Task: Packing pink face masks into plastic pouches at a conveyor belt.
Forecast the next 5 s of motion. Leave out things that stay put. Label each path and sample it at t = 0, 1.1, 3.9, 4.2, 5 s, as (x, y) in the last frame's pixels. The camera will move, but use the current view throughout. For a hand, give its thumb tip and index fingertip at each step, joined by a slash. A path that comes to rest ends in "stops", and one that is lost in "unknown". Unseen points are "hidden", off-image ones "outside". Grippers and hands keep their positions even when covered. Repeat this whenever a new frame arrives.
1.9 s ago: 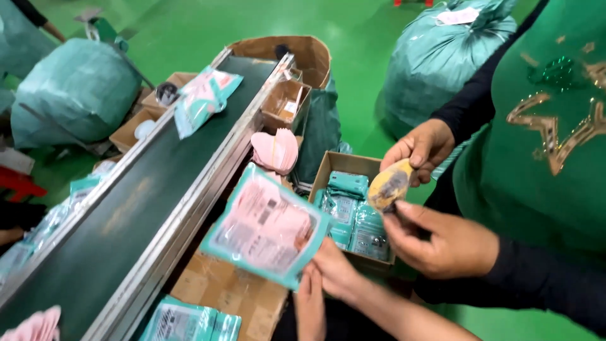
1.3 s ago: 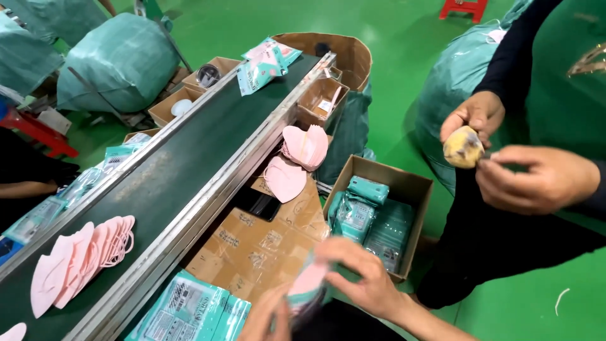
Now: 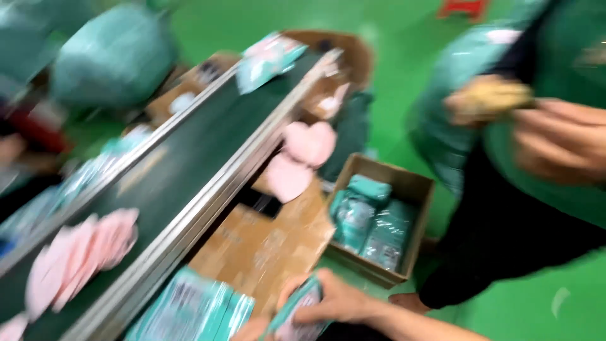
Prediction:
teal plastic pouch: (297, 311) (251, 124) stops
stack of pink face masks: hidden hidden (97, 249) (97, 249) (187, 254)
left hand: (269, 321)/(263, 315) (313, 293)/(301, 273) unknown
right hand: (296, 309)/(293, 301) (276, 278)/(267, 262) (276, 286)/(267, 276) (260, 288)/(252, 280) (252, 256)/(245, 219)

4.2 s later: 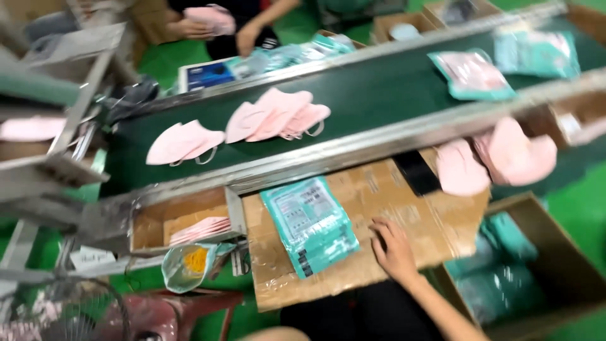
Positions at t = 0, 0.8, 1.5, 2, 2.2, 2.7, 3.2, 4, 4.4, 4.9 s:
teal plastic pouch: (306, 218) (306, 218) (306, 218) (306, 218) (306, 218) (293, 223) (285, 220) (313, 194) (346, 204) (366, 228)
stack of pink face masks: (277, 117) (343, 174) (385, 223) (394, 225) (404, 227) (412, 221) (336, 245) (349, 221) (346, 204) hidden
right hand: (373, 241)/(371, 230) (404, 217)/(421, 181) (394, 243)/(416, 191) (400, 245)/(422, 194) (399, 247)/(412, 209) (418, 218)/(412, 210) (337, 228)/(336, 221) (350, 223)/(356, 211) (376, 224)/(372, 217) (404, 215)/(408, 200)

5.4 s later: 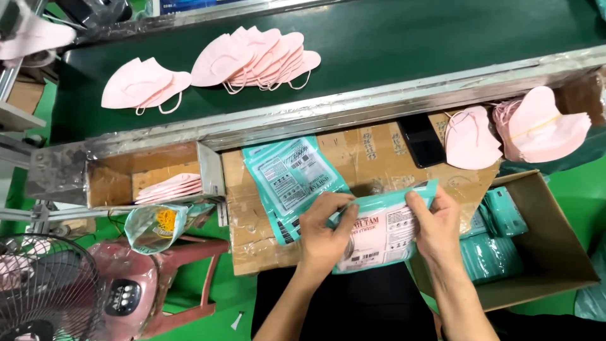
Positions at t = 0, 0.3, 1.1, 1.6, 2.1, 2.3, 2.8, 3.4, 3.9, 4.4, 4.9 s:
teal plastic pouch: (379, 229) (381, 215) (467, 42) stops
teal plastic pouch: (292, 180) (292, 180) (292, 180) (292, 180) (290, 180) (271, 176) (284, 178) (325, 160) (353, 161) (370, 203) (375, 227)
stack of pink face masks: (254, 59) (254, 59) (449, 172) (422, 191) (413, 179) (350, 193) (332, 221) (361, 214) (359, 162) hidden hidden
left hand: (355, 208)/(353, 204) (361, 202)/(356, 194) (403, 180)/(414, 140) (414, 213)/(390, 157) (328, 208)/(329, 193) (305, 205)/(307, 195) (314, 204)/(311, 193) (330, 205)/(315, 189) (378, 234)/(377, 221) (343, 212)/(344, 200) (344, 218)/(342, 211)
right hand: (411, 195)/(410, 193) (389, 196)/(391, 192) (418, 177)/(435, 134) (409, 211)/(437, 166) (428, 179)/(430, 167) (372, 183)/(377, 170) (340, 202)/(343, 191) (359, 196)/(370, 185) (377, 199)/(371, 190) (393, 212)/(401, 191) (413, 200)/(412, 197)

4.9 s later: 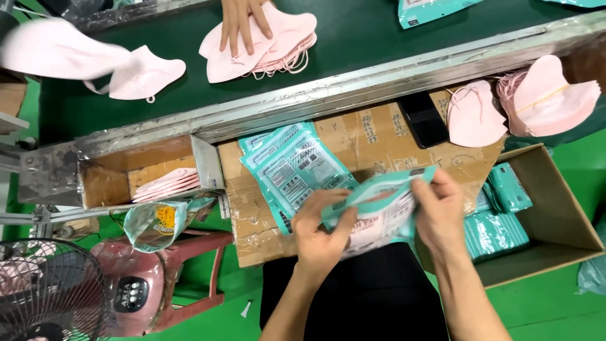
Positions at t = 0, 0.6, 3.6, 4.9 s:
teal plastic pouch: (377, 210) (370, 158) hidden hidden
left hand: (344, 204)/(341, 196) (322, 204)/(300, 178) unknown
right hand: (414, 180)/(413, 178) (393, 150)/(400, 145) unknown

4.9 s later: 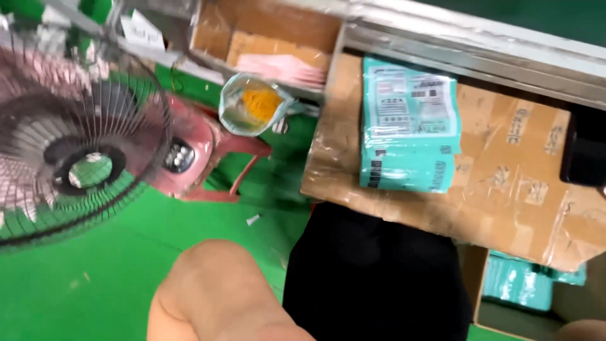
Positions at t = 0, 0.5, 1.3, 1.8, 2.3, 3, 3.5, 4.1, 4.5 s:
teal plastic pouch: (410, 112) (410, 112) (410, 112) (410, 112) (410, 112) (410, 112) (410, 112) (420, 103) (426, 95)
stack of pink face masks: hidden hidden outside (556, 172) (540, 199) (531, 187) (458, 148) (507, 145) (438, 158)

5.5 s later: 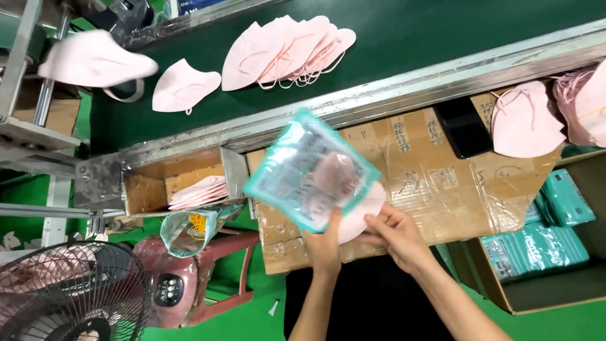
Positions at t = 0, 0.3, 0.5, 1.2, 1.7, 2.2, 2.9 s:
teal plastic pouch: (312, 170) (352, 175) (349, 217) (377, 239) (372, 244) (445, 70) (499, 20)
stack of pink face masks: (346, 197) (349, 175) hidden hidden hidden hidden hidden
stack of pink face masks: (287, 52) (287, 52) (287, 52) (287, 52) (287, 52) (287, 52) (441, 189)
left hand: (340, 212)/(332, 202) (399, 255)/(401, 243) (356, 230)/(348, 207) (330, 229)/(331, 218) (348, 229)/(348, 223) (328, 104)/(289, 57) (420, 228)/(398, 160)
right hand: (372, 210)/(362, 199) (387, 202)/(381, 199) (386, 221)/(386, 208) (412, 193)/(411, 195) (390, 215)/(390, 219) (434, 110)/(448, 98) (437, 209)/(453, 164)

